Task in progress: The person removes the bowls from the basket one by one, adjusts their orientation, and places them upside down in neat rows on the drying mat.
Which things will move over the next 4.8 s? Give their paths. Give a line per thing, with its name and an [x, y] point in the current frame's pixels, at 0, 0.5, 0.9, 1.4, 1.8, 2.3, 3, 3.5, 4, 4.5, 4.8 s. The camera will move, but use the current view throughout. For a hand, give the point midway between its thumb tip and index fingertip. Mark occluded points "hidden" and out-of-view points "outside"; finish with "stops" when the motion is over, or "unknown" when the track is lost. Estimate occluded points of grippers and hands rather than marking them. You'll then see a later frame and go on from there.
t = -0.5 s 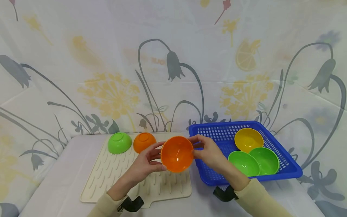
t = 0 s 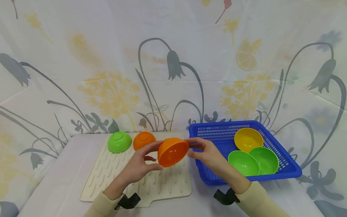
orange plastic bowl: [173, 153] [174, 153] [173, 153] [171, 152] [167, 152] [163, 150] [165, 142] [169, 141] stops
left hand: [166, 153] [168, 158] [165, 154] [164, 153] [162, 151] [160, 149] [163, 142] [166, 140] stops
right hand: [187, 147] [183, 147] [182, 148] [180, 148] [174, 149] [172, 148] [175, 141] [177, 139] [178, 140] [178, 139] [176, 135]

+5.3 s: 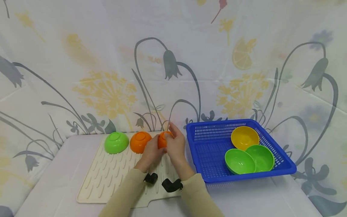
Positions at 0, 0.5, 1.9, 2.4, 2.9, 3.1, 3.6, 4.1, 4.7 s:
green plastic bowl: [240, 162] [240, 162] [239, 162] [236, 161] [229, 155] [226, 150] [223, 143] [214, 144] [202, 156]
right hand: [170, 127] [185, 117] [230, 151] [235, 151] [233, 146] [232, 142] [230, 136] [222, 136] [211, 146]

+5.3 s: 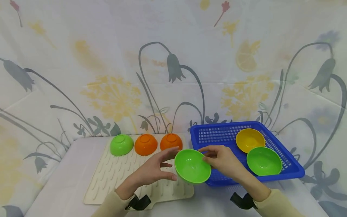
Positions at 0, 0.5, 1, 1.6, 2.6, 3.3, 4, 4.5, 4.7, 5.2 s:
green plastic bowl: [192, 166] [184, 163] [181, 160] [179, 159] [177, 160] [179, 161] [169, 165] [154, 169] [147, 169] [132, 167]
left hand: [181, 159] [179, 159] [173, 158] [171, 161] [172, 162] [173, 161] [167, 162] [154, 166] [148, 166] [133, 165]
right hand: [202, 154] [195, 153] [194, 151] [191, 152] [187, 152] [188, 153] [178, 161] [164, 164] [158, 165] [142, 160]

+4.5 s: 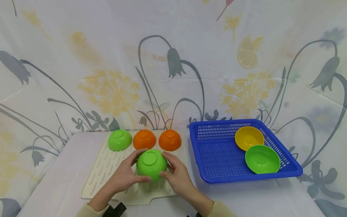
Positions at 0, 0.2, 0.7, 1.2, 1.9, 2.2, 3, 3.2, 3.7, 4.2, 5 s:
green plastic bowl: [152, 165] [146, 165] [131, 163] [121, 162] [113, 164] stops
left hand: [152, 163] [146, 163] [131, 161] [120, 160] [113, 160] stops
right hand: [162, 161] [156, 161] [140, 156] [130, 160] [123, 164] [124, 164] [146, 142] [163, 128] [220, 118] [255, 131] [262, 145]

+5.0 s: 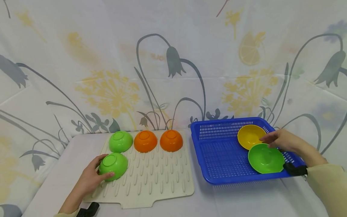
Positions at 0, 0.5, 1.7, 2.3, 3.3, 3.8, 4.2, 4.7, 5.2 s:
green plastic bowl: [266, 159] [261, 154] [239, 144] [222, 151] [186, 159] [180, 158] [177, 157] [173, 157] [170, 156]
right hand: [265, 144] [267, 142] [247, 136] [231, 141] [197, 147] [193, 147] [191, 147] [188, 150] [185, 151]

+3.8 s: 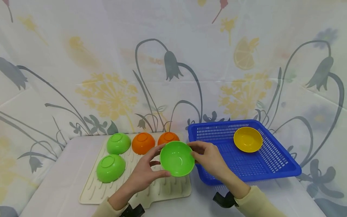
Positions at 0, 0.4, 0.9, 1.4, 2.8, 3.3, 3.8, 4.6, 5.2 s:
green plastic bowl: [177, 159] [174, 157] [171, 157] [168, 156] [169, 165] [161, 167] [154, 168] [144, 165] [141, 167]
left hand: [171, 157] [165, 156] [162, 156] [162, 159] [163, 164] [160, 165] [155, 166] [143, 162] [141, 161]
right hand: [190, 148] [188, 148] [185, 151] [182, 152] [178, 158] [171, 163] [163, 163] [152, 162] [150, 164]

